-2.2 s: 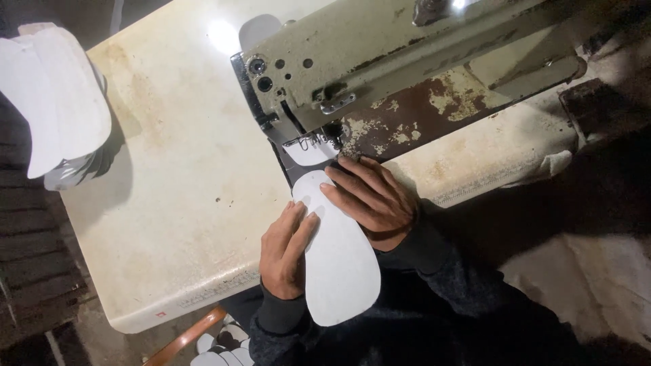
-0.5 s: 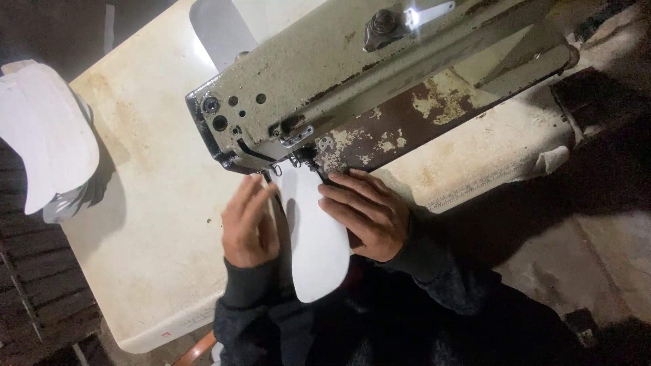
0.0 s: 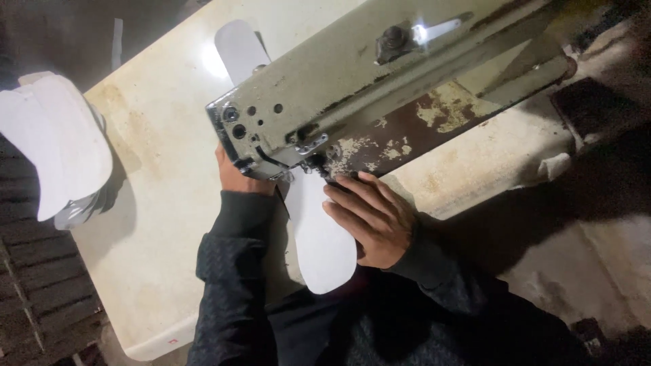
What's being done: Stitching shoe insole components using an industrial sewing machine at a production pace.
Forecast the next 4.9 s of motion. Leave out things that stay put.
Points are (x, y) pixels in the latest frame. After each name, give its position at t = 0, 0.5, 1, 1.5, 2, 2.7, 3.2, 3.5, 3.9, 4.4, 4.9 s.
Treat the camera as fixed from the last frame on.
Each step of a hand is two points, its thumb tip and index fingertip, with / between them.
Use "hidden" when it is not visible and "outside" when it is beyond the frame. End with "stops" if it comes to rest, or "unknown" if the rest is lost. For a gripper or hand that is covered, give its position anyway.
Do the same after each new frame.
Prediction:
white insole: (242, 53) (107, 95) (58, 138) stops
white insole: (320, 226) (309, 214) (307, 207) (303, 197) (302, 190) (297, 183) (295, 182) (293, 181) (290, 180) (266, 152) (244, 152)
left hand: (265, 144)/(274, 127) (106, 175)/(112, 144) (249, 221)/(228, 201) (326, 259)/(300, 213) (320, 243)/(292, 193) (306, 230)/(280, 173) (306, 222)/(277, 158) (303, 214)/(271, 152) (300, 204)/(269, 148) (304, 192)/(261, 139) (293, 183)/(266, 156)
right hand: (336, 225)/(324, 208) (343, 219)/(321, 207) (340, 214)/(319, 205) (343, 212)/(322, 199) (335, 213)/(329, 195) (332, 216)/(328, 195) (330, 217)/(325, 196) (327, 220)/(323, 195) (327, 219)/(322, 194) (316, 214)/(315, 187) (312, 217)/(314, 186)

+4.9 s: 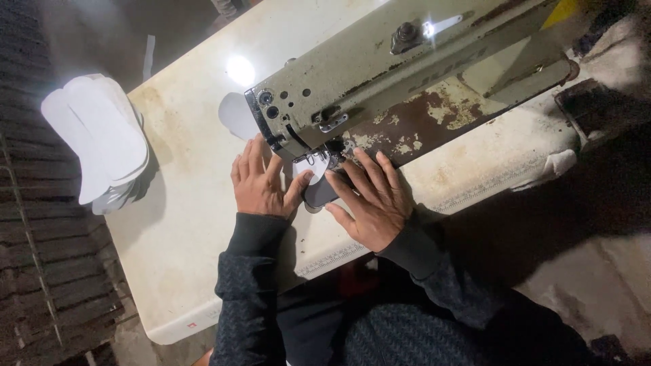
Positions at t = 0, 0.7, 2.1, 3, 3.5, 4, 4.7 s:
white insole: (267, 145) (267, 179) (313, 191) (303, 176) (296, 166) (310, 166) (260, 128)
left hand: (310, 175)/(286, 150) (299, 193)/(280, 169) (364, 265)/(351, 236) (333, 230)/(316, 204) (320, 205)/(308, 182) (309, 179)/(297, 159) (296, 161)/(296, 138)

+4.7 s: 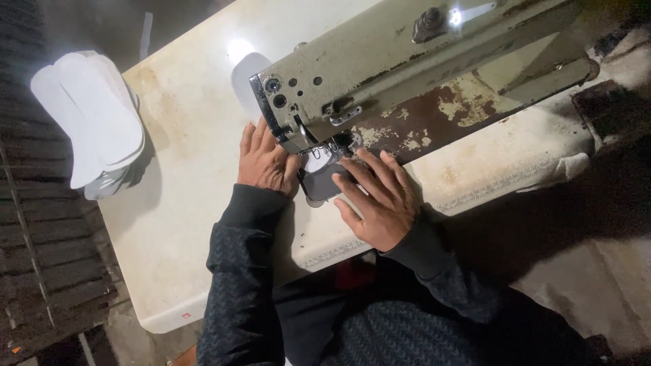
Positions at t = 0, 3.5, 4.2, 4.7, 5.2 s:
white insole: (262, 117) (273, 156) (252, 125) stops

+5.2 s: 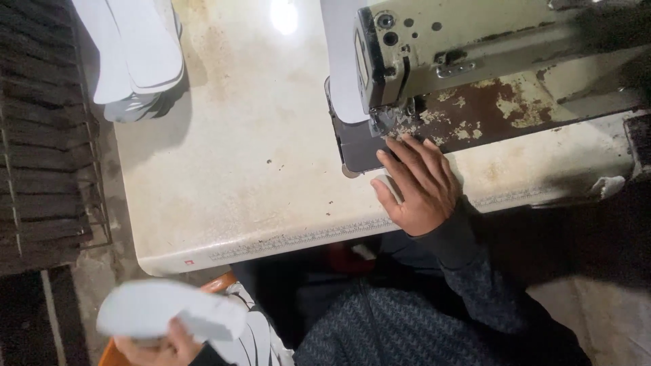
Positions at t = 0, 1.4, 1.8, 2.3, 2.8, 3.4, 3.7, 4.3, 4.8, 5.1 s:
white insole: (344, 49) (344, 49) outside (228, 17) (124, 31) stops
white insole: (173, 310) (385, 188) (386, 174) (372, 156) (379, 145) (369, 138) (368, 136) (367, 129) stops
left hand: (189, 298)/(167, 325) (369, 168)/(360, 141) (343, 116)/(342, 102) (192, 67)/(192, 38) (274, 130)/(252, 107) (350, 149)/(351, 116) (348, 143)/(352, 113) (343, 133)/(359, 99) (341, 126)/(349, 96) (342, 121)/(347, 94)
right hand: (375, 180)/(380, 153) (402, 171)/(395, 154) (401, 168)/(397, 149) (409, 180)/(380, 162) (395, 181)/(384, 161) (374, 186)/(386, 156) (379, 181)/(388, 153) stops

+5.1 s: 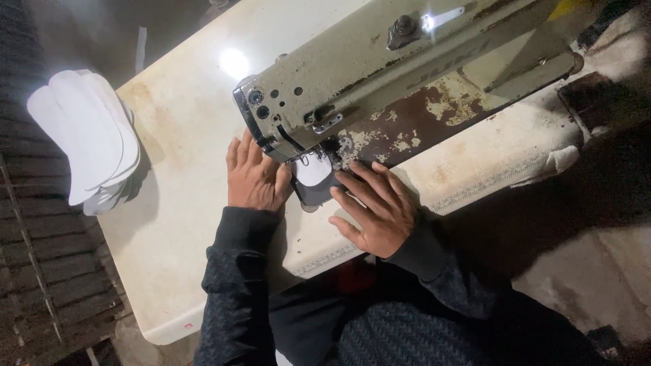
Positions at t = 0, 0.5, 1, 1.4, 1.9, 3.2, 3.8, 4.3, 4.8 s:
white insole: (309, 165) (306, 164) (247, 121) (243, 124) (246, 140) (348, 234) (337, 223) (315, 221) (299, 209)
left hand: (287, 165)/(286, 138) (283, 158)/(278, 128) (277, 154)/(266, 122) (272, 152)/(259, 123) (261, 159)/(247, 136) (287, 305)/(280, 289) (216, 361)/outside outside outside
right hand: (331, 218)/(332, 192) (332, 218)/(333, 192) (332, 217)/(333, 191) (332, 215)/(333, 190) (332, 217)/(335, 192) (362, 213)/(335, 213) (359, 226)/(333, 211) (357, 256)/(335, 224) (344, 267)/(342, 216)

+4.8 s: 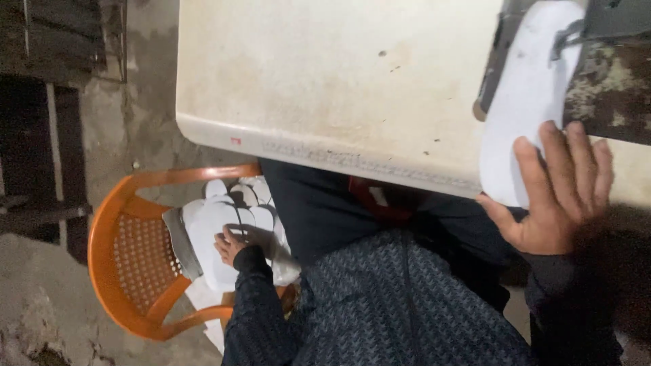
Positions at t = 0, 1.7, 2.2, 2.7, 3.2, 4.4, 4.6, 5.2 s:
white insole: (529, 102) (601, 51) (627, 31) stops
white insole: (216, 244) (205, 206) (405, 202) (495, 214) (503, 190) (513, 153) (515, 146) (539, 140)
left hand: (250, 237)/(224, 228) (194, 209)/(190, 214) (386, 185)/(356, 136) (466, 146)/(501, 127) (478, 125)/(526, 111) (488, 95)/(535, 80) (489, 86)/(530, 69) (486, 31)/outside
right hand: (476, 200)/(520, 146) (503, 177)/(559, 134) (465, 192)/(477, 174) (515, 186)/(506, 172) (536, 180)/(529, 151) (570, 145)/(576, 109) (569, 143)/(581, 106) (543, 144)/(577, 109)

